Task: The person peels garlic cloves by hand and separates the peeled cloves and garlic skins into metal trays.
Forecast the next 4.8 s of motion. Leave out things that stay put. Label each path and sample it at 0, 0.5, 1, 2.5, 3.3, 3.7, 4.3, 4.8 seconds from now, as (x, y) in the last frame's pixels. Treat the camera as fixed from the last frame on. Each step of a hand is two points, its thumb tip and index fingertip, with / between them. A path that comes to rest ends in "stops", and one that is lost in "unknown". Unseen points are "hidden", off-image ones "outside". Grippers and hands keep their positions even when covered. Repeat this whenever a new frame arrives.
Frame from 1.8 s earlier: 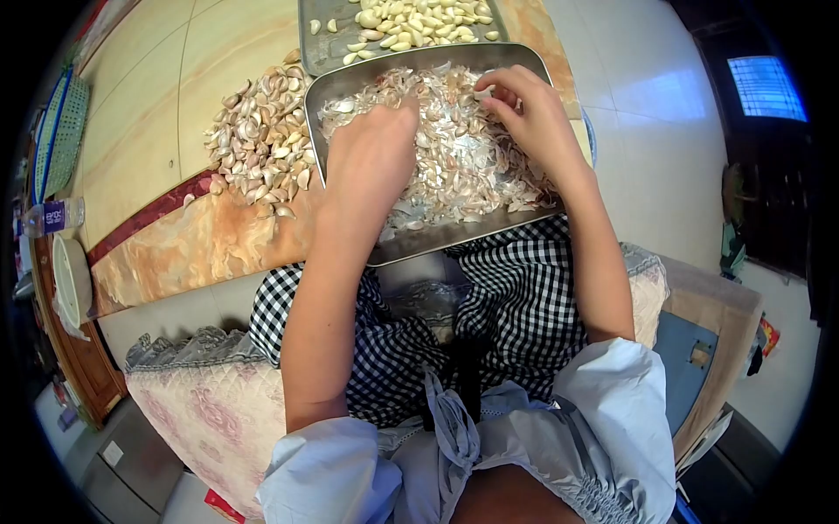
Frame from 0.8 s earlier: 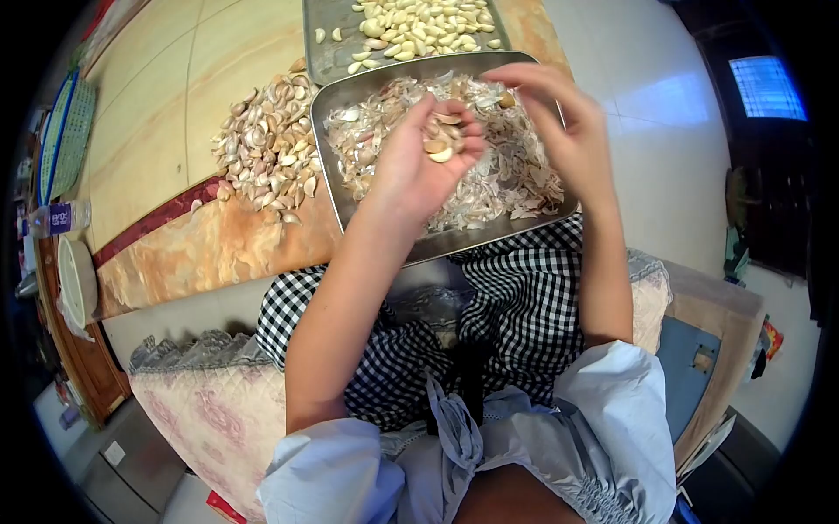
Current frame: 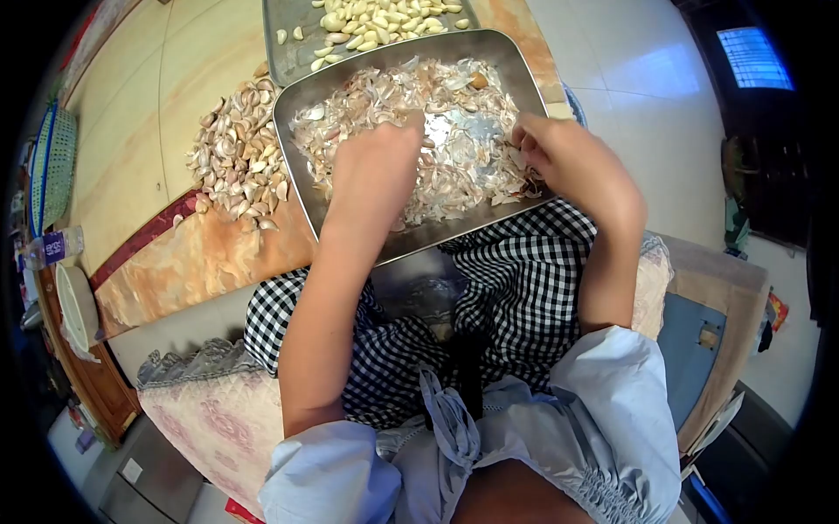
left hand: (405, 138)/(413, 118) (404, 131)/(399, 126) (420, 158)/(439, 140) (407, 117)/(404, 103) (414, 114)/(404, 108) (391, 140)/(388, 132) (385, 135)/(378, 131) (382, 133)/(377, 126)
right hand: (534, 152)/(529, 134) (482, 108)/(471, 89) (500, 105)/(487, 93) (471, 87)/(470, 76) (486, 115)/(437, 107) (460, 99)/(449, 93) (449, 92)/(457, 87) (440, 106)/(445, 97)

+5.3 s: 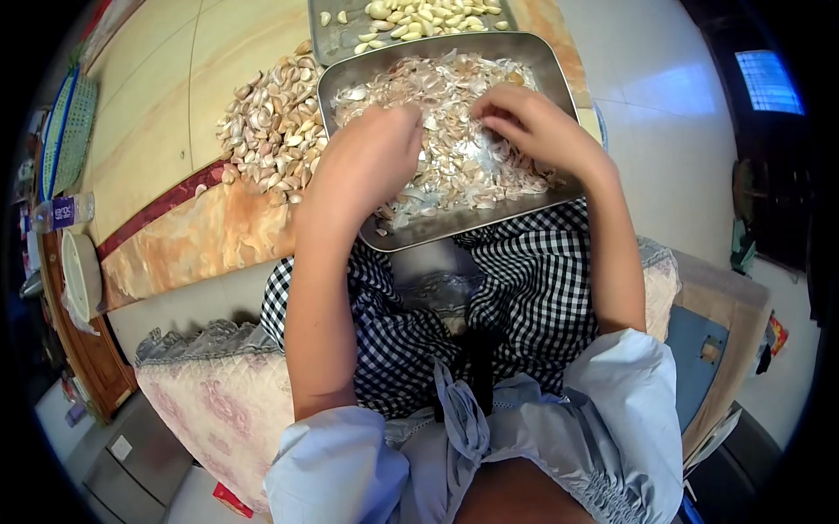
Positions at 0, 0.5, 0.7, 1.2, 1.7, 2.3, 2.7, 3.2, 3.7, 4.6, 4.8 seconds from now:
left hand: (414, 129)/(407, 129) (423, 125)/(422, 108) (405, 111)/(400, 96) (409, 103)/(407, 95) (380, 71)/(369, 86) (355, 57)/(344, 73) (382, 60)/(366, 79) (388, 75)/(372, 87) (390, 71)/(373, 81) (408, 74)/(383, 91) (440, 48)/(433, 81)
right hand: (490, 121)/(483, 113) (486, 162)/(477, 163) (493, 135)/(493, 133) (464, 117)/(438, 100) (474, 112)/(421, 82) (463, 117)/(438, 108) (441, 132)/(441, 109) (436, 117)/(433, 95) (438, 108)/(444, 95) (454, 101)/(466, 91) (482, 78)/(487, 70)

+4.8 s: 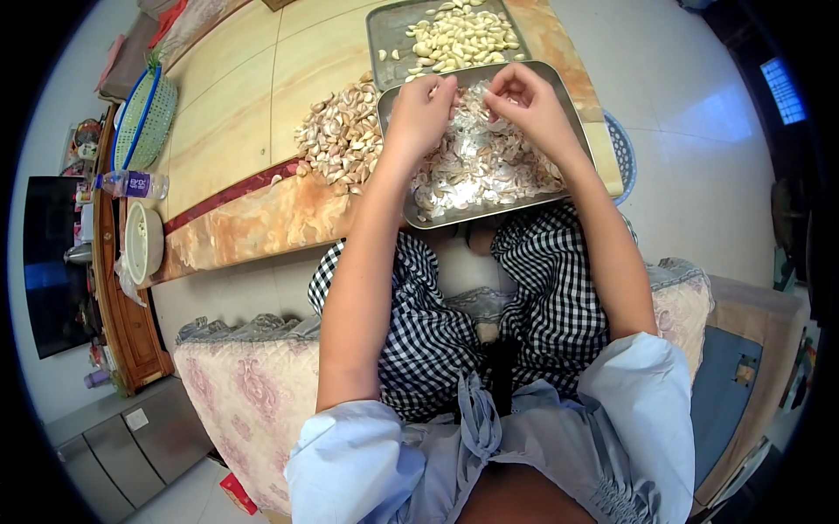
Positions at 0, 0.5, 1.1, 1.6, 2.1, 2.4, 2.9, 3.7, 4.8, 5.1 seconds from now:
handful of garlic cloves: hidden (474, 121) (425, 108) (408, 111) (411, 112) (406, 112) (406, 110) (397, 110) (374, 104) (377, 105)
brown garlic scrap: hidden hidden hidden (493, 121) (500, 115) (510, 121) hidden hidden hidden hidden
left hand: (455, 77)/(454, 102) (447, 85)/(474, 82) (418, 72)/(415, 85) (402, 73)/(400, 85) (406, 72)/(403, 86) (400, 71)/(397, 87) (402, 70)/(398, 85) (392, 68)/(389, 85) (371, 66)/(364, 82) (371, 69)/(367, 81)
right hand: (485, 96)/(490, 90) (503, 82)/(501, 62) (521, 96)/(507, 85) (518, 104)/(507, 91) (500, 126)/(502, 110) (517, 127)/(521, 114) (510, 133)/(509, 137) (500, 124)/(467, 108) (474, 138)/(439, 128) (464, 154)/(432, 133)

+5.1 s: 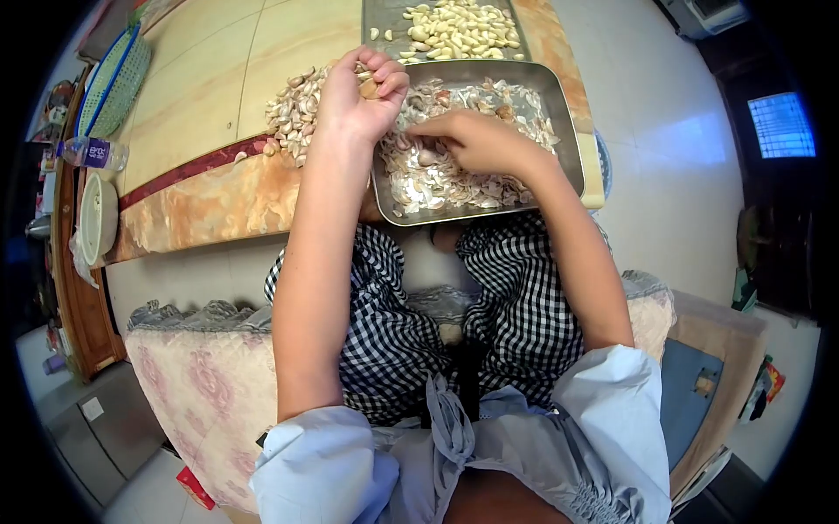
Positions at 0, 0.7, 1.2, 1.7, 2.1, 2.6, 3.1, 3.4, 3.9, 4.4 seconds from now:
handful of garlic cloves: (367, 84) (365, 88) (365, 87) (373, 87) (373, 88) (375, 88) (378, 85) (379, 87) (379, 92) (398, 114)
left hand: (367, 43)/(361, 55) (367, 49)/(359, 63) (367, 49)/(359, 63) (369, 49)/(367, 59) (374, 50)/(366, 63) (378, 49)/(369, 63) (371, 50)/(364, 63) (380, 49)/(372, 62) (381, 48)/(373, 65) (404, 65)/(397, 83)
right hand: (451, 148)/(419, 122) (482, 162)/(461, 113) (500, 119)/(486, 98) (488, 174)/(446, 182) (536, 135)/(526, 135) (518, 121)/(514, 112) (505, 123)/(499, 110) (443, 137)/(439, 102) (492, 86)/(466, 87) (505, 87)/(482, 91)

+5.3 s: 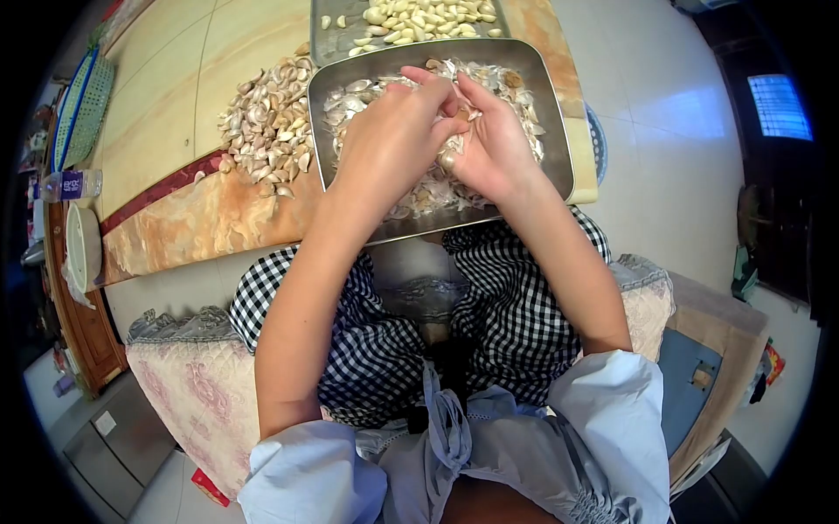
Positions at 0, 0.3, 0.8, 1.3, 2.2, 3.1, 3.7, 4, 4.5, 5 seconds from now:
handful of garlic cloves: hidden hidden (393, 87) (424, 107) hidden (193, 116) hidden hidden hidden hidden
handful of garlic skins: (458, 134) (463, 129) (483, 128) (590, 107) hidden hidden hidden hidden hidden hidden
handful of garlic skins: hidden hidden hidden hidden hidden (389, 156) (608, 119) hidden hidden hidden
left hand: (455, 118)/(441, 108) (459, 107)/(449, 96) (440, 69)/(429, 61) (467, 118)/(447, 112) (391, 24)/(391, 63) (203, 60)/(227, 94) (270, 52)/(284, 84) (311, 30)/(312, 72) (333, 30)/(328, 52) (312, 38)/(310, 53)
right hand: (459, 74)/(407, 73) (470, 78)/(423, 67) (485, 75)/(487, 86) (596, 62)/(609, 76) (600, 121)/(590, 117) (392, 168)/(383, 149) (619, 101)/(607, 104) (623, 136)/(605, 139) (433, 169)/(428, 126) (435, 91)/(435, 106)

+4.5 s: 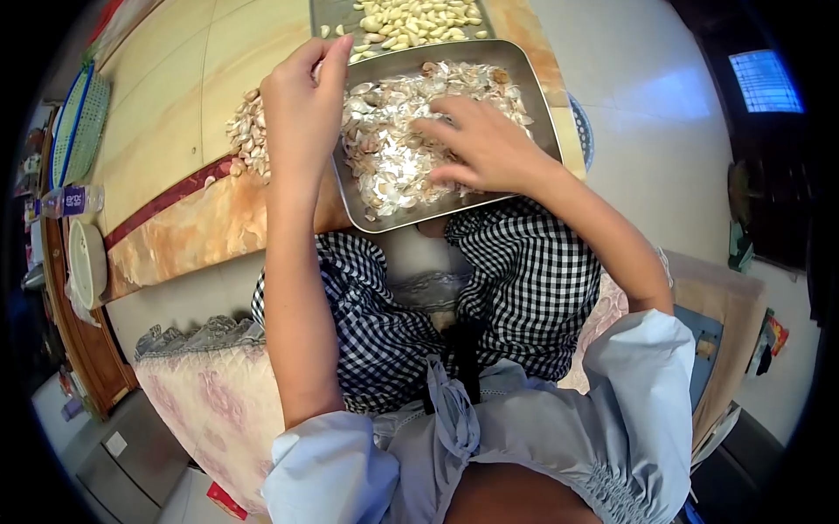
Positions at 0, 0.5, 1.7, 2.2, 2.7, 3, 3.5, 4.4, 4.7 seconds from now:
handful of garlic skins: hidden (453, 120) (477, 102) (477, 119) (480, 113) (481, 112) (484, 120) (480, 125) (476, 123)
left hand: (348, 38)/(341, 57) (331, 45)/(325, 59) (442, 137)/(453, 107) (462, 139)/(457, 116) (453, 100)/(450, 79) (470, 130)/(470, 110) (468, 106)/(458, 96) (468, 131)/(463, 110) (457, 105)/(445, 101)
right hand: (437, 159)/(429, 121) (433, 90)/(434, 103) (481, 69)/(429, 51) (471, 82)/(417, 69) (481, 80)/(430, 61) stops

